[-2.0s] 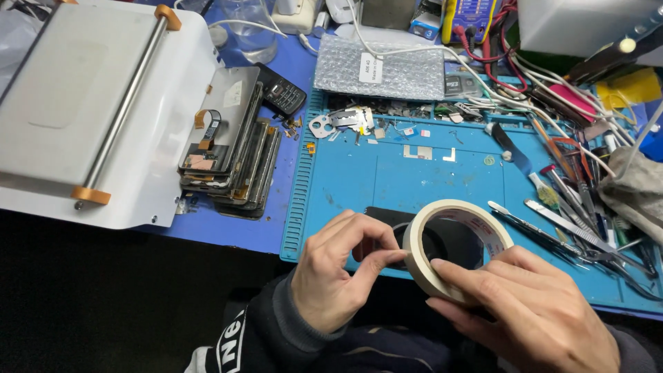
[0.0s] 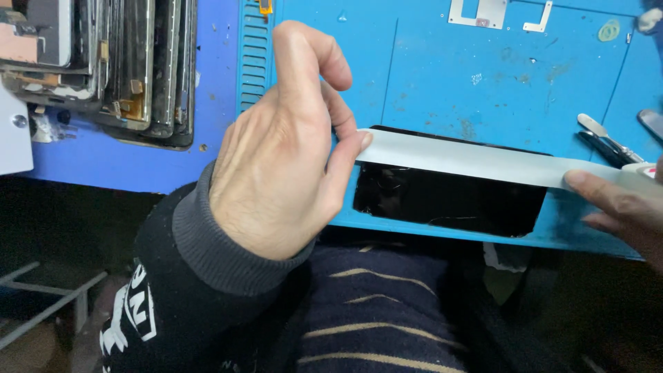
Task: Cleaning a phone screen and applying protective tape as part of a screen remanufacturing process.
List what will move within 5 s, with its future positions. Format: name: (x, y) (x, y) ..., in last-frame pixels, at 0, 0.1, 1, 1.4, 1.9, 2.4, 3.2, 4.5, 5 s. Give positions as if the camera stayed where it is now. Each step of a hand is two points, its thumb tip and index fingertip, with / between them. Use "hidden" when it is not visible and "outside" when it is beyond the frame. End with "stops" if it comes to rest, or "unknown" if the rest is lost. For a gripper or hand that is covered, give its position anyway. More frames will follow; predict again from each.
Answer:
roll of masking tape: hidden hidden (634, 197) (634, 199) (630, 197) (628, 196) (618, 183) hidden hidden
left hand: (355, 129)/(329, 64) (352, 131)/(331, 56) (358, 127)/(335, 65) (361, 125)/(339, 62) (360, 123)/(339, 60) (361, 125)/(339, 60) (362, 133)/(348, 54) (556, 290)/(581, 152) (585, 281)/(630, 122)

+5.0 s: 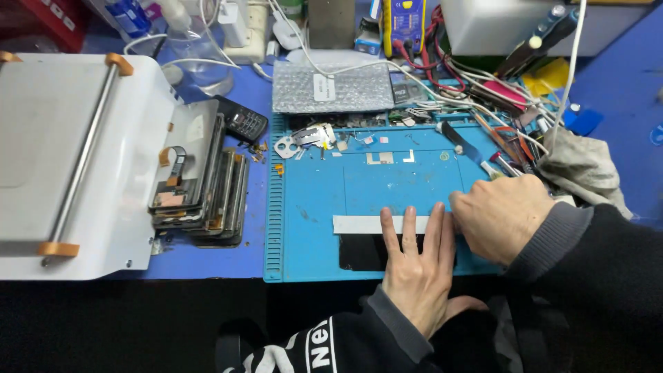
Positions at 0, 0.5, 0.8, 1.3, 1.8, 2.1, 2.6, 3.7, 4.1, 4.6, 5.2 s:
roll of masking tape: hidden (558, 214) (560, 223) (525, 219) (519, 209) (519, 219) (519, 268) (466, 299) (484, 286) (564, 279) (565, 277)
left hand: (484, 308)/(442, 212) (440, 235)/(447, 215) (444, 223)/(455, 211) (444, 218)/(451, 218) (452, 217)/(449, 218) (453, 219)/(450, 220) (429, 221)/(457, 188) (407, 309)/(400, 312) (349, 279)/(342, 287) (330, 250)/(321, 260) (339, 243)/(325, 249)
right hand: (469, 225)/(481, 218) (472, 227)/(482, 229) (473, 230)/(483, 235) (467, 231)/(473, 228) (473, 232)/(461, 212) (474, 245)/(463, 233) (482, 268)/(496, 250) (441, 335)/(423, 283) (474, 326)/(451, 285) (522, 289)/(549, 307) (522, 295)/(549, 329)

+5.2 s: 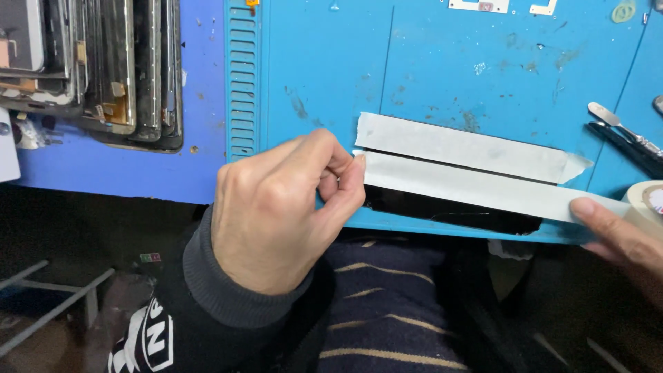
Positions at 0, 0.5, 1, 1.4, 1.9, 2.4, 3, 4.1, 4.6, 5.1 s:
roll of masking tape: (648, 207) (644, 211) (643, 213) (643, 214) (639, 212) (641, 208) (657, 197) hidden hidden outside
left hand: (359, 162)/(332, 174) (360, 163)/(331, 172) (355, 164)/(328, 174) (355, 165)/(329, 175) (354, 163)/(327, 173) (354, 163)/(326, 177) (355, 160)/(321, 178) (544, 316)/(543, 183) (562, 306)/(630, 200) (547, 254)/(647, 190)
right hand: (574, 218)/(580, 251) (568, 242)/(570, 254) (572, 265)/(555, 234) (577, 255)/(560, 224) (574, 266)/(561, 237) (585, 247)/(566, 214) (605, 225)/(561, 183) (613, 238)/(603, 191) (623, 254)/(638, 217) (635, 205)/(655, 208)

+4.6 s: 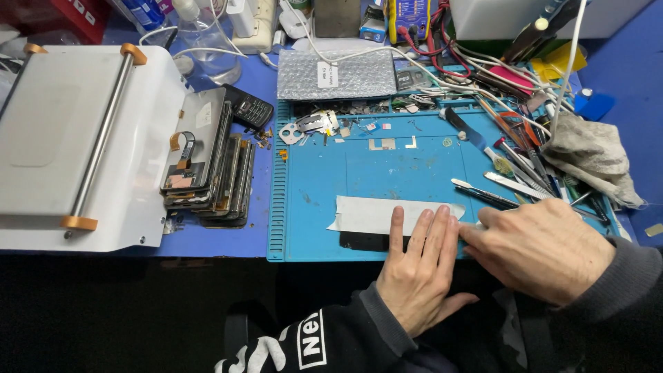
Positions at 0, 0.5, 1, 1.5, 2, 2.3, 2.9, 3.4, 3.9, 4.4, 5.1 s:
roll of masking tape: hidden (570, 214) (542, 217) (535, 221) (523, 230) (525, 266) (474, 295) (481, 300) (578, 289) (569, 270) (546, 274)
left hand: (476, 304)/(449, 217) (460, 276)/(454, 212) (442, 231)/(451, 219) (450, 225)/(454, 222) (458, 228)/(456, 219) (444, 221)/(460, 208) (427, 317)/(419, 308) (375, 298)/(359, 302) (326, 272)/(312, 278) (331, 269)/(317, 276) (334, 261)/(319, 266)
right hand: (477, 253)/(478, 235) (482, 233)/(496, 234) (479, 233)/(485, 223) (478, 233)/(480, 226) (482, 264)/(458, 243) (488, 307)/(476, 276) (451, 337)/(436, 301) (464, 345)/(433, 293) (552, 318)/(546, 294) (535, 294)/(551, 313) (529, 312)/(497, 279)

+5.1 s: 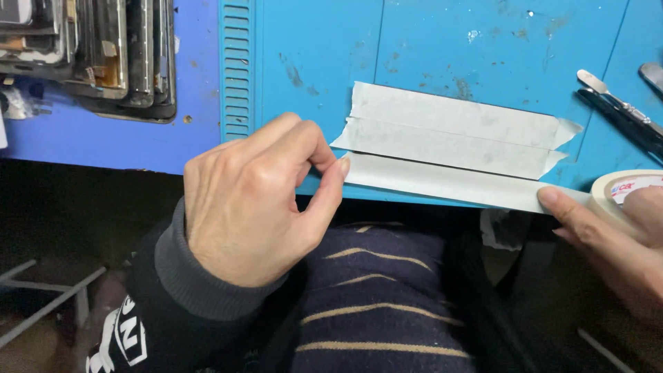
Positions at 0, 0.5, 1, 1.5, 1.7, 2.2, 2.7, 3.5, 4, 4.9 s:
roll of masking tape: (634, 202) (632, 204) (633, 203) (631, 206) (631, 205) (630, 202) (640, 195) outside outside outside
left hand: (344, 165)/(316, 173) (346, 161)/(316, 170) (345, 160)/(315, 171) (346, 163)/(316, 173) (346, 165)/(316, 174) (344, 167)/(314, 175) (350, 166)/(324, 180) (409, 245)/(415, 167) (545, 306)/(574, 183) (491, 244)/(496, 148)
right hand: (571, 236)/(554, 193) (559, 240)/(549, 189) (561, 240)/(537, 189) (560, 241)/(530, 192) (562, 240)/(538, 197) (571, 238)/(538, 200) (584, 227)/(534, 173) (587, 236)/(559, 180) (606, 249)/(575, 173) (616, 214)/(658, 219)

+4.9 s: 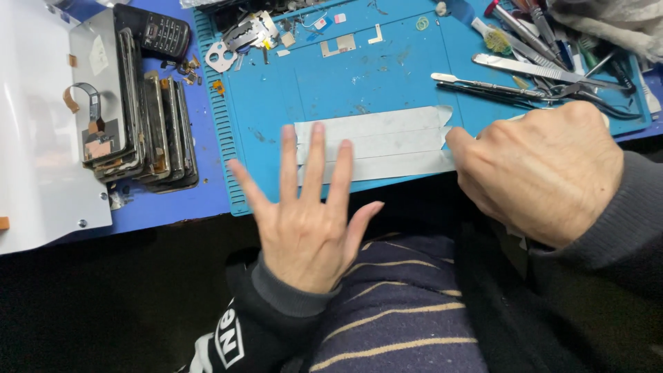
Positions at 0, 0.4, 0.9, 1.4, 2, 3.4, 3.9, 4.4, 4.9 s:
roll of masking tape: (539, 120) (602, 127) (551, 137) (507, 156) (539, 228) hidden hidden hidden hidden
phone screen panel: (371, 147) (371, 147) (371, 147) (371, 147) (371, 147) (378, 147) (379, 148) (213, 131) (336, 163)
left hand: (384, 209)/(346, 147) (445, 154)/(446, 145) (443, 150)/(444, 144) (441, 145)/(442, 143) (485, 191)/(507, 144) (410, 169)/(407, 94) (401, 170)/(384, 118) (275, 159)/(241, 101) (314, 112)/(325, 67)
right hand: (471, 164)/(499, 157) (473, 165)/(487, 161) (477, 159)/(475, 150) (466, 203)/(445, 179) (507, 210)/(522, 136) unknown

